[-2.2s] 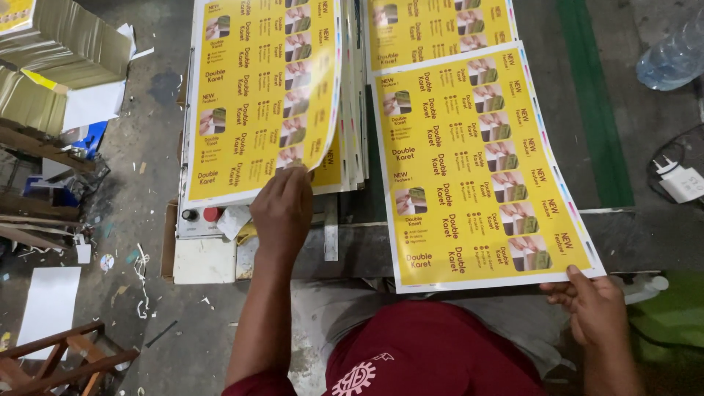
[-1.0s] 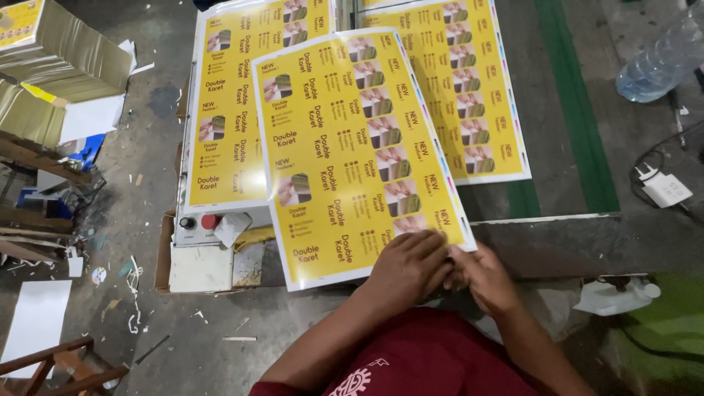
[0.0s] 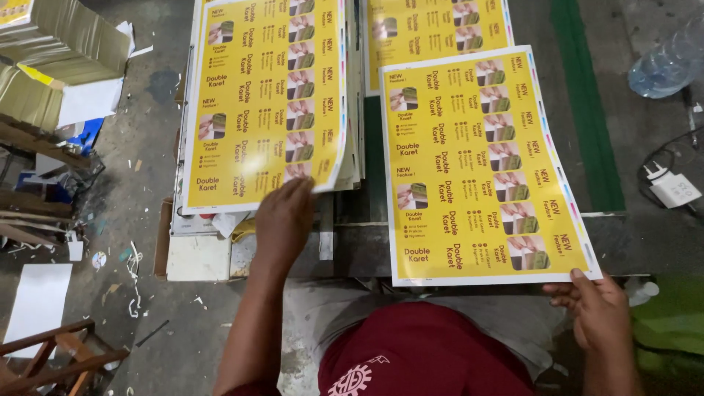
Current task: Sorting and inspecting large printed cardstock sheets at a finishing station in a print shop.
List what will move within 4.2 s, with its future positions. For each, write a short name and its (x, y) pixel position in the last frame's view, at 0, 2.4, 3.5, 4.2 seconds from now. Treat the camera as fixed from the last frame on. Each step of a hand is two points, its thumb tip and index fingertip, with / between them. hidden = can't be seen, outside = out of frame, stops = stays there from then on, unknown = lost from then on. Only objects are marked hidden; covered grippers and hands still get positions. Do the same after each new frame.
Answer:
yellow printed sheet: (482, 171) outside outside hidden
yellow printed sheet: (267, 101) hidden (436, 8) (436, 8)
yellow printed sheet: hidden (313, 97) (300, 81) (425, 132)
left hand: (311, 196)/(309, 181) (363, 206)/(352, 167) (332, 155)/(333, 149) (396, 190)/(390, 178)

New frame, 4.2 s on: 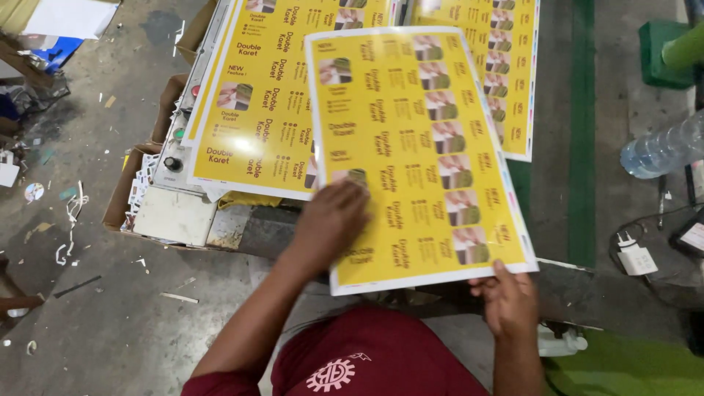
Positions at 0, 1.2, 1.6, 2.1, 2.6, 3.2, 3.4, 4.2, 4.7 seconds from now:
yellow printed sheet: (412, 160) (458, 149) (473, 45) (473, 45) (473, 45) (473, 45) (473, 45) hidden hidden
yellow printed sheet: (280, 88) (300, 95) (345, 135) (407, 171) (471, 188) (461, 184) (458, 161) (474, 45) (474, 45)
yellow printed sheet: hidden hidden (253, 74) (253, 74) (253, 74) (314, 82) (314, 91) (393, 158) (472, 185)
left hand: (371, 212)/(367, 198) (329, 186)/(329, 181) (405, 242)/(404, 232) (363, 192)/(363, 188) (334, 183)/(314, 151) (322, 162)/(320, 161) (328, 174)/(327, 172) (438, 267)/(435, 239) (344, 189)/(318, 149)
right hand: (499, 265)/(493, 256) (510, 259)/(508, 251) (461, 268)/(455, 248) (508, 274)/(502, 264) (555, 312)/(549, 306) (522, 300)/(516, 294) (514, 269)/(509, 264) (471, 265)/(462, 256) (534, 295)/(529, 288)

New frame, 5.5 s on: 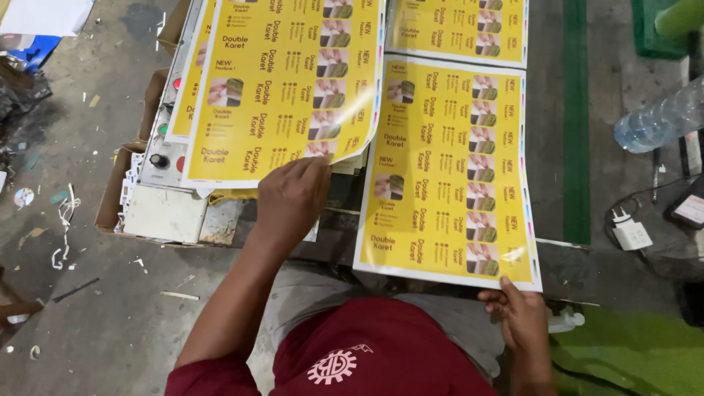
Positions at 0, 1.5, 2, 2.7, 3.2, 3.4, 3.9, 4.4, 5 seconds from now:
yellow printed sheet: (451, 171) (455, 33) (455, 33) (455, 33) (455, 33) hidden hidden hidden hidden
yellow printed sheet: (286, 82) (449, 173) (467, 189) (449, 136) (455, 27) stops
yellow printed sheet: hidden (270, 61) (272, 62) (289, 88) (355, 141) (379, 147) (459, 174) (457, 183) (447, 131)
yellow printed sheet: hidden hidden hidden hidden (235, 58) (235, 58) (235, 58) (272, 63) (280, 72)
left hand: (326, 167)/(322, 163) (331, 174)/(307, 137) (302, 149)/(301, 143) (331, 179)/(328, 178) (432, 260)/(426, 243) (429, 256)/(427, 234) (336, 176)/(305, 134) (304, 157)/(305, 141) (322, 162)/(318, 159)
right hand: (507, 281)/(500, 276) (530, 280)/(525, 275) (540, 299)/(536, 294) (513, 235)/(510, 233) (450, 260)/(438, 250) (474, 252)/(464, 244) (536, 281)/(531, 276) (529, 294)/(522, 290) (516, 236)/(512, 233)

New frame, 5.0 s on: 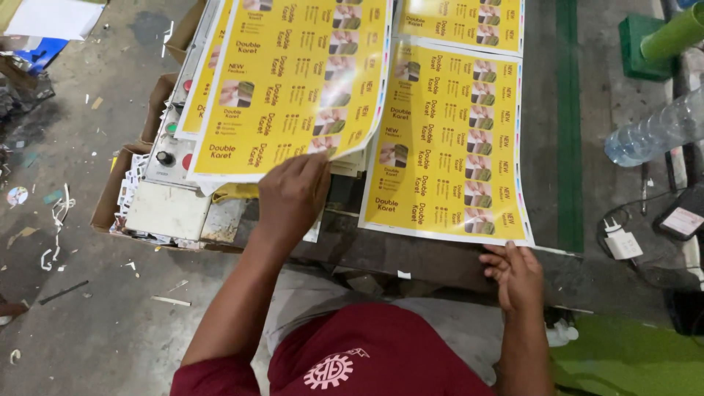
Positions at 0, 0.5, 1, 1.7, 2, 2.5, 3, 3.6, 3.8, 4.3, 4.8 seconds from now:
yellow printed sheet: (449, 141) (480, 22) (480, 22) (480, 22) (480, 22) (480, 22) (480, 22) hidden hidden hidden hidden
yellow printed sheet: (295, 77) (360, 139) (442, 161) (468, 181) (460, 176) (455, 133) (492, 30) stops
yellow printed sheet: hidden (244, 62) (244, 62) (292, 63) (306, 62) (297, 83) (357, 113) (418, 145) (455, 161) (476, 171) (464, 139)
yellow printed sheet: hidden hidden hidden hidden hidden hidden outside outside outside (362, 35) (365, 54)
left hand: (328, 164)/(325, 162) (422, 259)/(421, 246) (339, 167)/(332, 148) (307, 146)/(308, 139) (314, 147)/(314, 146) (334, 169)/(335, 165) (421, 223)/(420, 215) (340, 170)/(328, 145) (344, 189)/(318, 149) (323, 139)/(322, 133) (339, 164)/(337, 158)
right hand: (512, 246)/(508, 243) (443, 262)/(432, 253) (521, 277)/(516, 272) (523, 298)/(518, 293) (511, 289)/(504, 287) (494, 240)/(492, 238) (430, 238)/(425, 228) (493, 248)/(487, 244) (513, 265)/(510, 259) (512, 281)/(509, 279) (488, 241)/(483, 240)

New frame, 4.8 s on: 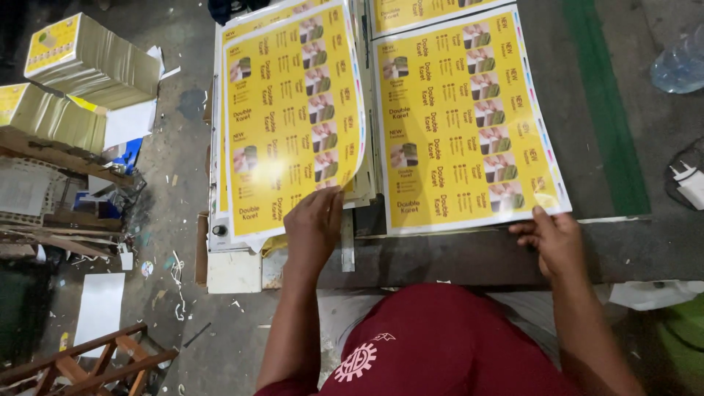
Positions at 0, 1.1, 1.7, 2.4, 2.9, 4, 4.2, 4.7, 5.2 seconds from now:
yellow printed sheet: (462, 123) (457, 30) (457, 30) (457, 30) hidden hidden hidden hidden hidden
yellow printed sheet: (293, 119) (424, 153) (490, 154) (463, 117) (433, 23) (433, 23) (433, 23) (433, 23) hidden
yellow printed sheet: hidden (274, 106) (287, 106) (289, 117) (358, 146) (490, 153) (482, 151) (460, 115) (416, 31)
yellow printed sheet: hidden hidden hidden hidden (248, 110) (286, 106) (276, 112) (285, 126) (345, 149)
left hand: (338, 195)/(336, 189) (348, 188)/(343, 173) (320, 190)/(320, 177) (329, 197)/(326, 190) (447, 231)/(443, 221) (320, 187)/(320, 177) (302, 176)/(300, 169) (327, 197)/(325, 191) (437, 228)/(434, 219)
right hand: (538, 212)/(533, 211) (547, 221)/(543, 199) (597, 245)/(595, 226) (562, 207)/(577, 190) (464, 237)/(456, 223) (585, 249)/(581, 243) (573, 252)/(567, 249) (542, 207)/(538, 201) (465, 240)/(456, 226)

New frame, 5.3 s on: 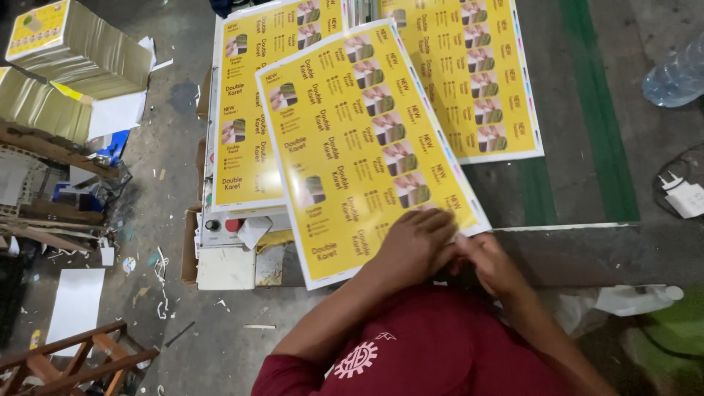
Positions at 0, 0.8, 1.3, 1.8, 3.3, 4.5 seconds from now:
yellow printed sheet: (368, 152) (482, 162) (476, 158) (461, 115) (442, 32) (442, 32)
yellow printed sheet: (251, 105) (251, 105) (278, 110) (284, 124) (489, 168) (448, 86)
yellow printed sheet: hidden hidden hidden hidden (279, 103) (304, 122)
left hand: (455, 243)/(450, 229) (342, 202)/(330, 173) (314, 177)/(313, 173) (331, 197)/(328, 191) (342, 190)/(336, 183) (368, 203)/(368, 205)
right hand: (461, 239)/(450, 234) (579, 244)/(573, 240) (557, 250)/(553, 247) (528, 199)/(524, 199) (591, 246)/(583, 245) (504, 221)/(500, 207)

